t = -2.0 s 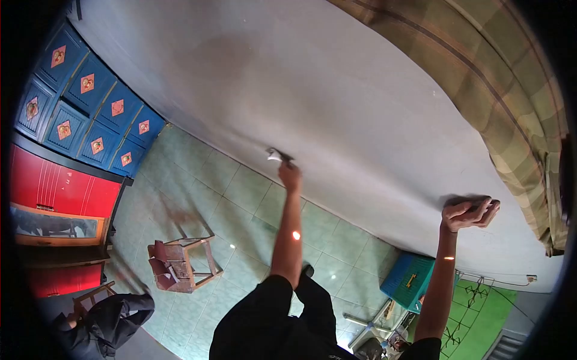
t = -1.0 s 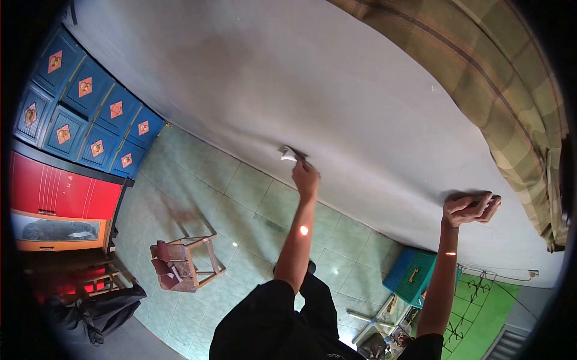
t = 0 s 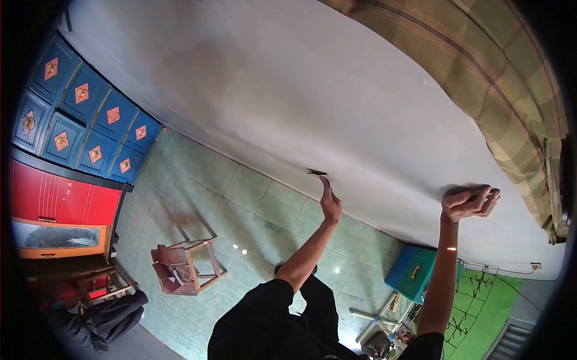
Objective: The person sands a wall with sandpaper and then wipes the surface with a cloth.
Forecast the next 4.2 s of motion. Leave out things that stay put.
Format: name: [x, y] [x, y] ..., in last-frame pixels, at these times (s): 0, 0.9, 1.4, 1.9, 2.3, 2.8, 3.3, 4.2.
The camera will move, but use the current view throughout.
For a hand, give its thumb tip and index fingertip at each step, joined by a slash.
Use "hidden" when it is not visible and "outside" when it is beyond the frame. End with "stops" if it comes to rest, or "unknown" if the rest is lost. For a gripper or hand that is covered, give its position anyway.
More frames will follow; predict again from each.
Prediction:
brown sandpaper sheet: [320, 175] [291, 164] [300, 171] [310, 173] [310, 171] stops
left hand: [326, 189]/[319, 173] [299, 173]/[289, 159] [304, 167]/[304, 162] [309, 168]/[307, 162] [313, 167]/[310, 160] [316, 162]/[313, 153] [318, 165]/[315, 152] [317, 167]/[314, 157]

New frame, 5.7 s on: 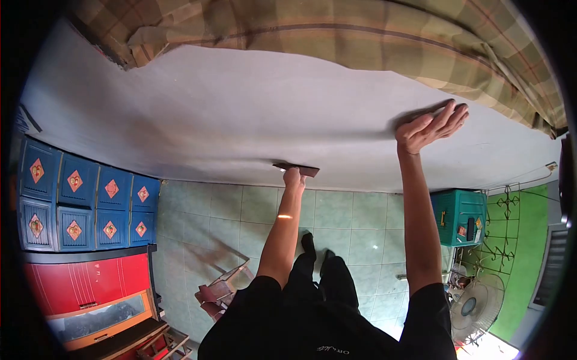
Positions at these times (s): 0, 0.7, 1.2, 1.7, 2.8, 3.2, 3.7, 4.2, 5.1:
brown sandpaper sheet: [297, 168] [306, 169] [309, 168] [307, 171] [301, 165] [312, 163] [295, 166] [288, 168] [291, 169]
left hand: [296, 165]/[291, 157] [306, 166]/[302, 160] [310, 164]/[305, 156] [309, 165]/[305, 156] [303, 160]/[297, 151] [316, 159]/[312, 150] [298, 164]/[292, 154] [288, 164]/[284, 156] [292, 164]/[288, 158]

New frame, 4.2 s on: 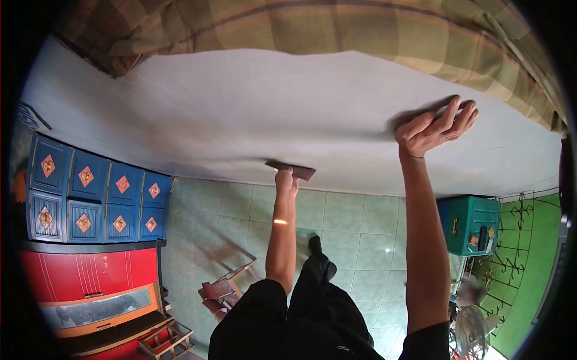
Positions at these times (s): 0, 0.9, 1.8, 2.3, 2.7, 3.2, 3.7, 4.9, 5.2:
brown sandpaper sheet: [291, 169] [294, 170] [287, 175] [296, 176] [298, 167] [297, 174] [291, 170] [296, 155] [286, 160]
left hand: [291, 165]/[287, 157] [295, 165]/[291, 159] [289, 170]/[285, 164] [297, 168]/[293, 163] [305, 168]/[305, 158] [297, 171]/[294, 165] [291, 161]/[289, 155] [302, 154]/[306, 145] [291, 154]/[288, 146]

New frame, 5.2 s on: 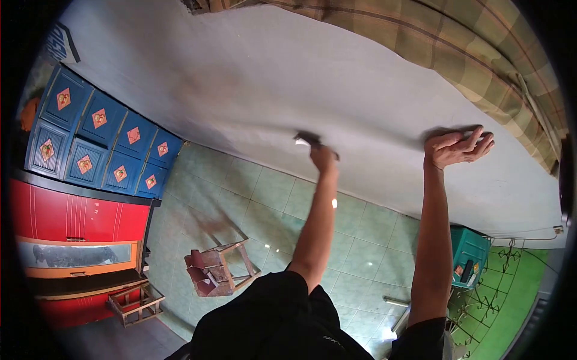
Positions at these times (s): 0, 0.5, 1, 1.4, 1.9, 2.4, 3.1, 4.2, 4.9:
brown sandpaper sheet: [316, 146] [321, 140] [327, 142] [332, 141] [321, 139] [297, 147] [288, 138] [290, 113] [285, 97]
left hand: [323, 141]/[321, 133] [328, 141]/[312, 128] [334, 146]/[327, 135] [338, 146]/[329, 130] [328, 142]/[320, 133] [300, 140]/[300, 133] [292, 133]/[286, 126] [303, 129]/[283, 108] [299, 113]/[279, 87]

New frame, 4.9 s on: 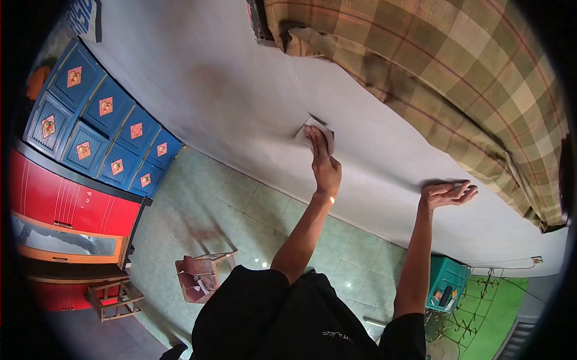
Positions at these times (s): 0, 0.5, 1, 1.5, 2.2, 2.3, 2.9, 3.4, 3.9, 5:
brown sandpaper sheet: [316, 135] [316, 154] [311, 170] [313, 175] [341, 181] [338, 184] [374, 188] [381, 197] [363, 200] [366, 206]
small folded sandpaper piece: [455, 187] [454, 186] [449, 201] [408, 203] [417, 206] [418, 207] [434, 218] [440, 218] stops
left hand: [325, 150]/[314, 126] [324, 164]/[312, 149] [316, 167]/[317, 161] [318, 170]/[317, 163] [346, 179]/[344, 172] [341, 180]/[340, 173] [379, 186]/[375, 180] [384, 193]/[381, 185] [364, 195]/[362, 189] [367, 201]/[365, 196]
right hand: [452, 183]/[470, 180] [451, 184]/[469, 179] [450, 197]/[463, 205] [440, 190]/[434, 180] [443, 212]/[430, 198] [443, 213]/[427, 200] [458, 224]/[439, 212] [462, 224]/[444, 202] [463, 223]/[440, 202] [463, 222]/[440, 200]

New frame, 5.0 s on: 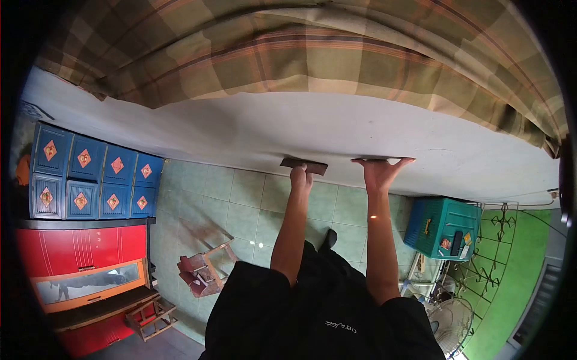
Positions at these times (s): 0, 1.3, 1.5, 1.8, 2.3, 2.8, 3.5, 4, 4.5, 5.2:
brown sandpaper sheet: [304, 166] [299, 165] [294, 162] [298, 168] [294, 159] [293, 154] [292, 155] [294, 149] [293, 142] [305, 150]
small folded sandpaper piece: [383, 161] [382, 161] [382, 161] [382, 161] [381, 160] [382, 160] [381, 161] [380, 160] [380, 159] [415, 158]
left hand: [303, 160]/[301, 155] [299, 163]/[298, 158] [294, 157]/[293, 151] [297, 163]/[295, 156] [298, 154]/[295, 148] [298, 149]/[295, 144] [294, 146]/[290, 138] [304, 165]/[294, 140] [301, 155]/[292, 129] [306, 163]/[304, 139]

